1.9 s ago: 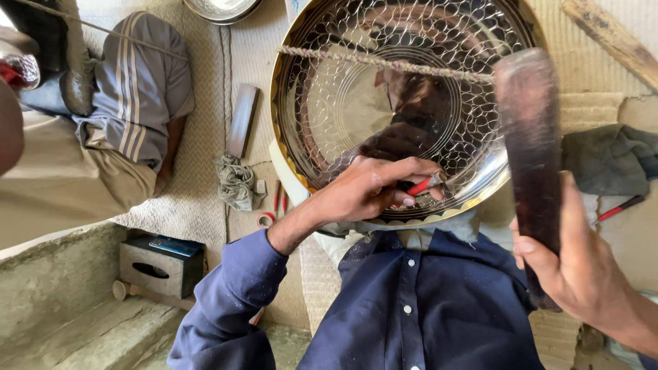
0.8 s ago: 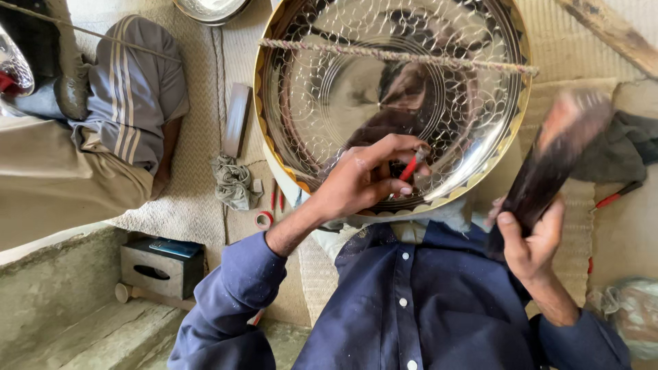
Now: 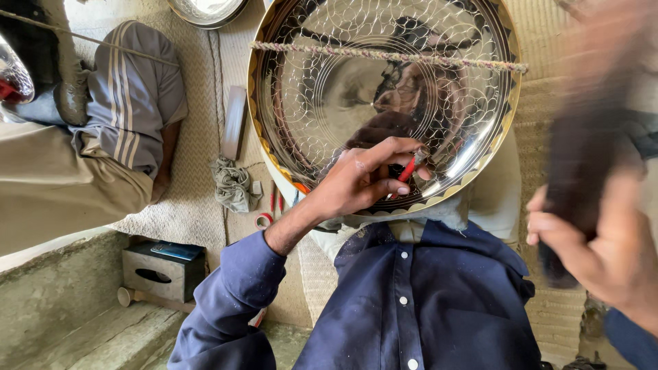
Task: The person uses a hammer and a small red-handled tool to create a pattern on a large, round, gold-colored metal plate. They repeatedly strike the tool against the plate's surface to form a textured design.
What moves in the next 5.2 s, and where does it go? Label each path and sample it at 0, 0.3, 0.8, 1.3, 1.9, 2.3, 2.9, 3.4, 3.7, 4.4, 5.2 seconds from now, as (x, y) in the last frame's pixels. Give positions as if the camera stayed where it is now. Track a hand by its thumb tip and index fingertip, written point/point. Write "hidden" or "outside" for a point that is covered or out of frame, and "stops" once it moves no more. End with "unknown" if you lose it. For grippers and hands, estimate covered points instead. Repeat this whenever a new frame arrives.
dark wooden mallet stick: (588, 149) (463, 166) (462, 163) (471, 159) (573, 129) (478, 166) (561, 143) (572, 141) (529, 155) (568, 151) (532, 162)
left hand: (405, 186)/(421, 142) (405, 187)/(423, 140) (406, 190)/(425, 145) (403, 189)/(427, 145) (407, 191)/(432, 151) (409, 194)/(431, 149) (406, 192)/(430, 153) (406, 191)/(431, 150) (406, 190)/(433, 151) (402, 192)/(430, 159) (398, 195)/(422, 157)
right hand: (534, 222)/(545, 179) (503, 225)/(526, 151) (497, 223)/(513, 158) (496, 222)/(511, 152) (514, 204)/(535, 150) (498, 224)/(512, 155) (517, 210)/(539, 149) (518, 216)/(541, 160) (516, 225)/(554, 155) (513, 238)/(543, 168) (534, 235)/(582, 178)

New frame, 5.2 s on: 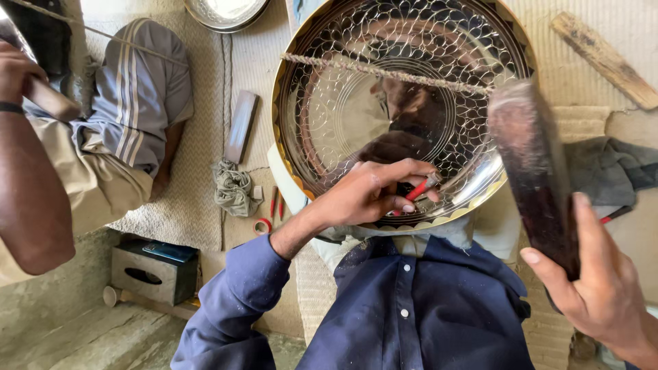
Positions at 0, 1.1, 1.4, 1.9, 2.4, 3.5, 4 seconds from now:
dark wooden mallet stick: (537, 185) (487, 194) (559, 192) (587, 231) (588, 207) (604, 258) (517, 175)
small red-handled punch: (418, 190) (420, 194) (421, 194) (371, 140) (401, 145) (421, 173) (421, 173)
left hand: (407, 207)/(434, 172) (412, 209)/(443, 174) (407, 209)/(442, 178) (379, 159)/(372, 120) (405, 166)/(403, 123) (412, 187)/(438, 161) (412, 186)/(435, 160)
right hand: (535, 255)/(584, 203) (516, 252)/(533, 211) (529, 257)/(549, 202) (503, 229)/(541, 207) (513, 235)/(554, 208) (561, 235)/(582, 232) (525, 205)/(549, 173)

